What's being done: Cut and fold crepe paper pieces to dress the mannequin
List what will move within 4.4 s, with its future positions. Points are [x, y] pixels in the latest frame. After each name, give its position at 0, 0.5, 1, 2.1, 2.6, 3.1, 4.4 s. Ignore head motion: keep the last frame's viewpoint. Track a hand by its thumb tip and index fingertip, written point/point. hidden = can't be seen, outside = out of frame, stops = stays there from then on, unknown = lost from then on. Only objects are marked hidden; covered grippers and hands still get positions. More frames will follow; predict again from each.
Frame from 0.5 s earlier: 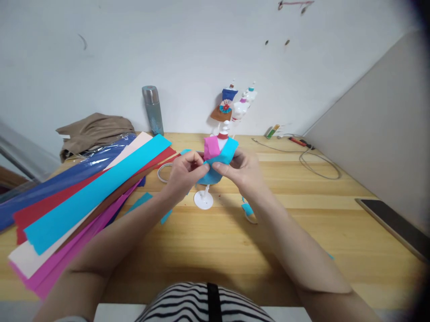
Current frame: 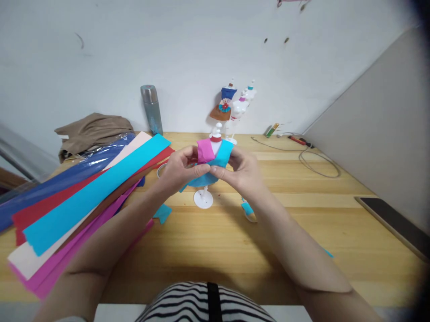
small mannequin in pink and turquoise paper dress: [212, 165] [206, 166] [203, 162] stops
left hand: [216, 170]/[210, 157] [211, 158]/[208, 154] [209, 156]/[204, 153] [207, 161]/[205, 154] stops
right hand: [205, 168]/[208, 158] [207, 171]/[211, 156] [212, 160]/[219, 165] [213, 165]/[219, 169] [208, 167]/[218, 173] [210, 166]/[220, 174] [211, 166]/[216, 175]

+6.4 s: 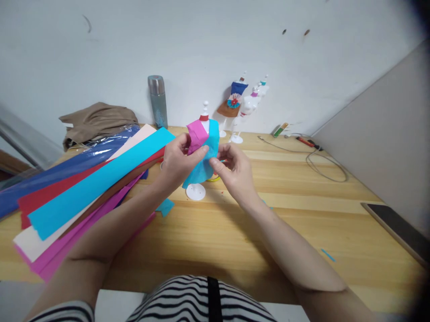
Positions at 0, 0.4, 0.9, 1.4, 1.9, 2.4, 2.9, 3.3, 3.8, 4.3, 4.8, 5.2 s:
small mannequin in pink and turquoise paper dress: [202, 151] [205, 152] [205, 153] [206, 153] [207, 153] [206, 154] [205, 154] [205, 154] [208, 155] [210, 156] stops
left hand: [207, 148]/[200, 145] [208, 152]/[202, 148] [208, 152]/[200, 151] [209, 152]/[204, 149] [210, 153]/[205, 150] [209, 152]/[204, 150] [211, 153]/[208, 148] [213, 153]/[207, 145] [214, 156]/[210, 146] [215, 160]/[210, 148] stops

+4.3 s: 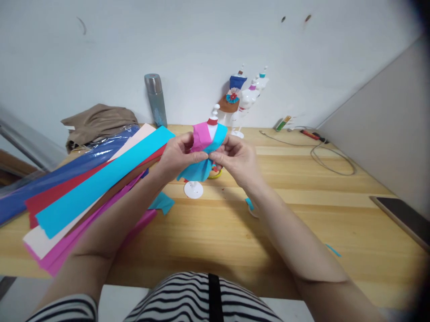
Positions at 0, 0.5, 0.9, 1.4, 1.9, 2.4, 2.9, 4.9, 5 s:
small mannequin in pink and turquoise paper dress: [206, 153] [207, 153] [208, 154] [210, 150] [210, 150] [212, 150] [211, 150] [224, 151] [230, 150]
left hand: [211, 156]/[207, 145] [211, 158]/[204, 141] [211, 157]/[205, 144] [186, 129]/[185, 139] [198, 146]/[200, 158] [203, 147]/[204, 152] [204, 146]/[194, 159] [154, 97]/[179, 122] [149, 94]/[175, 121]
right hand: [203, 154]/[214, 151] [206, 155]/[210, 151] [206, 155]/[211, 153] [210, 149]/[216, 151] [209, 149]/[222, 155] [208, 150]/[216, 153] [208, 150]/[212, 150] [228, 139]/[230, 144] [230, 141]/[233, 142]

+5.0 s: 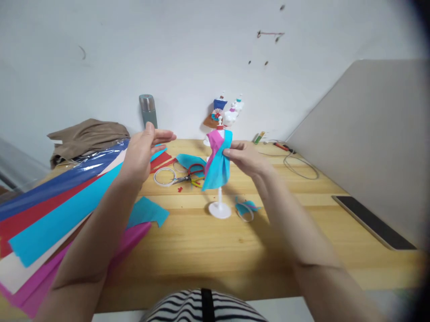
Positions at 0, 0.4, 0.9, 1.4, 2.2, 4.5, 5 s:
small mannequin in pink and turquoise paper dress: [218, 161] [228, 150] [246, 156] [243, 172] [245, 161] [242, 176] [242, 176]
L-shaped turquoise paper scrap: [148, 212] [148, 212] [148, 212] [148, 212] [148, 212] [148, 212] [158, 210]
left hand: [150, 115]/[171, 136] [152, 120]/[172, 137] [171, 128]/[185, 146] [184, 137]/[190, 154] [190, 145]/[194, 162] [191, 123]/[191, 149] unknown
right hand: [218, 153]/[221, 154] [228, 151]/[234, 154] [236, 161]/[236, 163] [235, 170]/[238, 167] [237, 162]/[238, 166] unknown

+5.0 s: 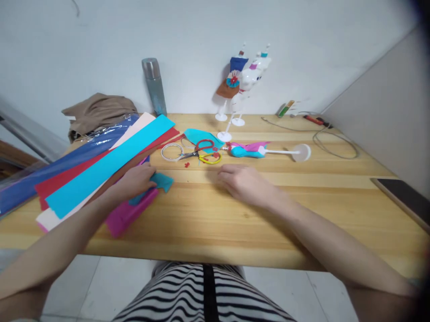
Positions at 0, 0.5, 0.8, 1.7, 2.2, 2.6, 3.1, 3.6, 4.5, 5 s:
L-shaped turquoise paper scrap: [165, 182] [175, 180] [187, 175] [194, 185] [190, 199] stops
pink crepe paper rectangle: [132, 212] [132, 212] [132, 212] [133, 217] [191, 177] [206, 156] [208, 165] [204, 166] [206, 163] [194, 181]
right hand: [226, 180]/[218, 182] [187, 188]/[186, 166] [198, 177]/[200, 177] [208, 175]/[202, 169] [194, 176]/[202, 179] [207, 158]/[214, 160] [217, 158]/[214, 156] [210, 159]/[206, 151] [203, 164]/[210, 169] [195, 180]/[211, 184]

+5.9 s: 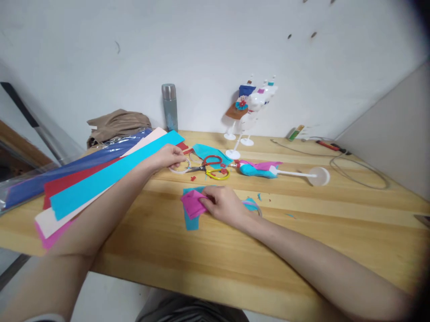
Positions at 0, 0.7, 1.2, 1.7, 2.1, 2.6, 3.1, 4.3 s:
wide turquoise crepe paper piece: [211, 154] [207, 145] [216, 133] [223, 137] [224, 136] [221, 137] [226, 143] [223, 161]
left hand: [189, 158]/[182, 163] [200, 135]/[202, 128] [197, 123]/[206, 113] unknown
right hand: [201, 198]/[207, 205] [199, 197]/[194, 181] [223, 150]/[224, 136] [225, 138]/[225, 132] [240, 136]/[236, 126] [235, 132]/[233, 118] [243, 132]/[239, 126] [244, 137]/[231, 139]

